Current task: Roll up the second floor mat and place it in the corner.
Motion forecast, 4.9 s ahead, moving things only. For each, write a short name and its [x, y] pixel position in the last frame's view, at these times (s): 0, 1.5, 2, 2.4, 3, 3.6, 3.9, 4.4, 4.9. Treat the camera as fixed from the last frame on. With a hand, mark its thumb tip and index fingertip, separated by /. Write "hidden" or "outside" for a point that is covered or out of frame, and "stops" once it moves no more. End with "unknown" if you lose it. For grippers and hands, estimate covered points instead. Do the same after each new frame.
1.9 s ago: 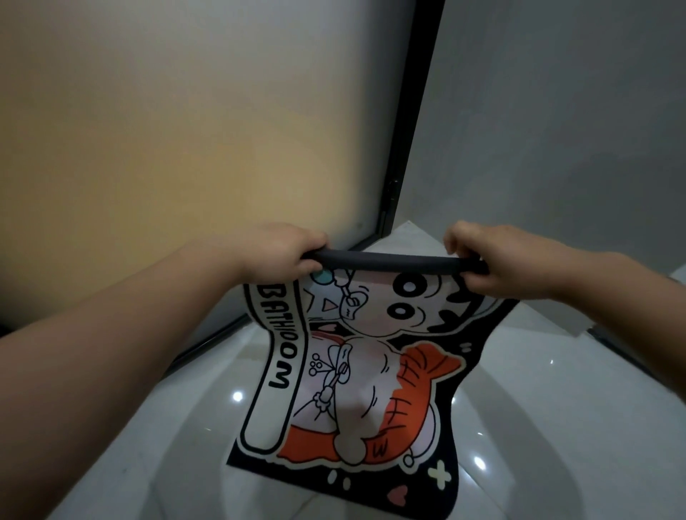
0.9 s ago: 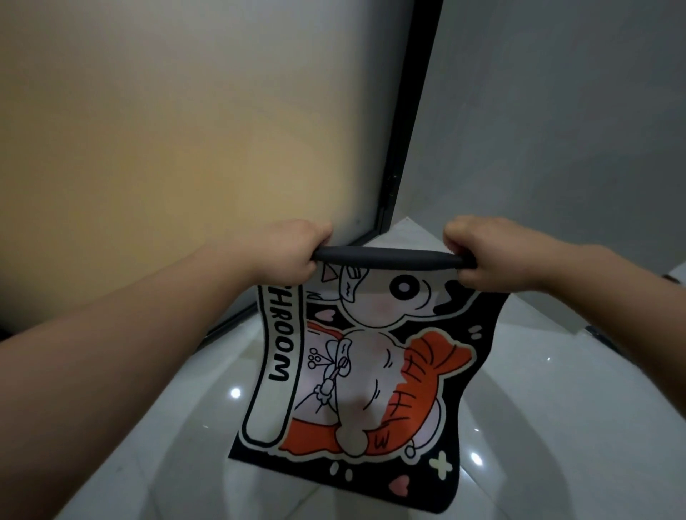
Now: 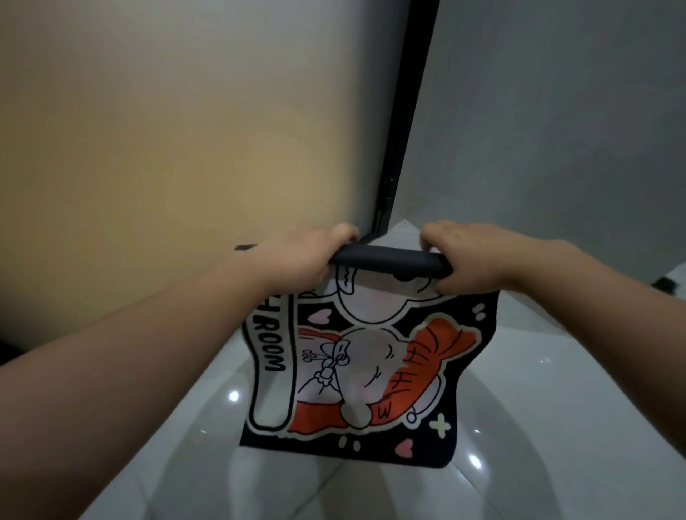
black cartoon-print bath mat: [367, 338] [372, 321] [370, 313] [366, 301] [369, 292] [371, 289] stops
left hand: [325, 258]/[351, 240] [362, 296]/[366, 268] [356, 282]/[362, 264] [338, 282]/[347, 268] [339, 283]/[347, 267] [347, 298]/[353, 276] [347, 283]/[354, 258] [344, 284]/[353, 263] [349, 297]/[354, 276]
right hand: [430, 288]/[422, 252] [393, 283]/[394, 273] [396, 285]/[395, 276] [395, 299]/[395, 280] [398, 293]/[398, 272] [402, 275]/[397, 264] [402, 293]/[399, 280] [395, 301]/[392, 280] [401, 288]/[395, 271]

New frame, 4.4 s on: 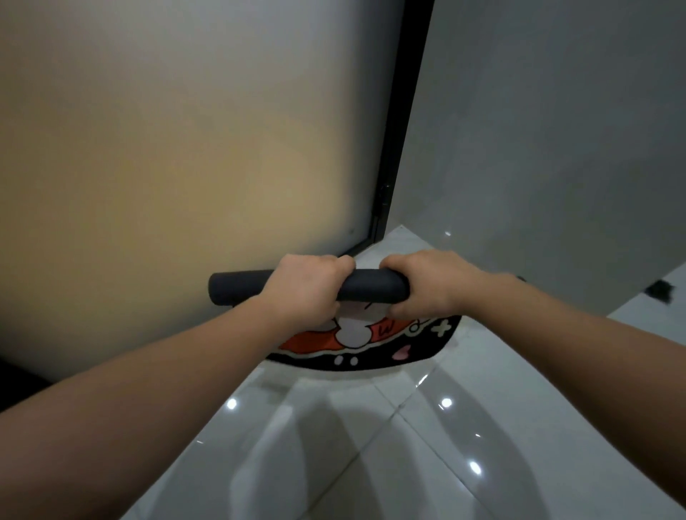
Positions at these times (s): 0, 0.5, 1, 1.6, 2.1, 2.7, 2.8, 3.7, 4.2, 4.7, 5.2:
black cartoon-print bath mat: [369, 297] [368, 295] [366, 292] [360, 289] [356, 286] [361, 285] [363, 277] [331, 299] [327, 300] [331, 300] [288, 338]
left hand: [339, 293]/[348, 271] [345, 306]/[349, 285] [357, 320]/[356, 288] [349, 311]/[346, 282] [351, 315]/[346, 287] [377, 312]/[366, 277] [381, 302]/[367, 273] [360, 314]/[333, 284] [362, 302]/[327, 269] [360, 301]/[336, 270] [310, 356]/[295, 312]
right hand: [391, 310]/[388, 288] [397, 296]/[391, 280] [398, 288]/[397, 275] [393, 290]/[383, 269] [391, 276]/[386, 261] [389, 270]/[380, 263] [389, 257]/[379, 244] [390, 240]/[322, 197] [380, 252]/[305, 208] [315, 244]/[335, 226] [310, 287]/[302, 264]

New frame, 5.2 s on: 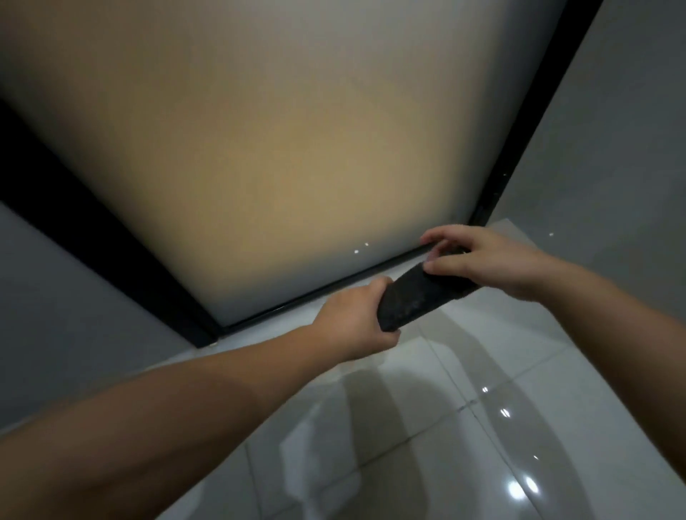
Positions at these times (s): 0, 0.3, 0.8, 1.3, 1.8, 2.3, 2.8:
black cartoon-print bath mat: [388, 311] [327, 341] [206, 378] outside outside outside outside
left hand: [404, 332]/[396, 288] [358, 350]/[346, 310] [234, 394]/[226, 363] [32, 468]/[19, 438] outside outside outside
right hand: [420, 269]/[414, 245] [367, 291]/[364, 286] [250, 354]/[244, 353] [68, 429]/[48, 426] outside outside outside

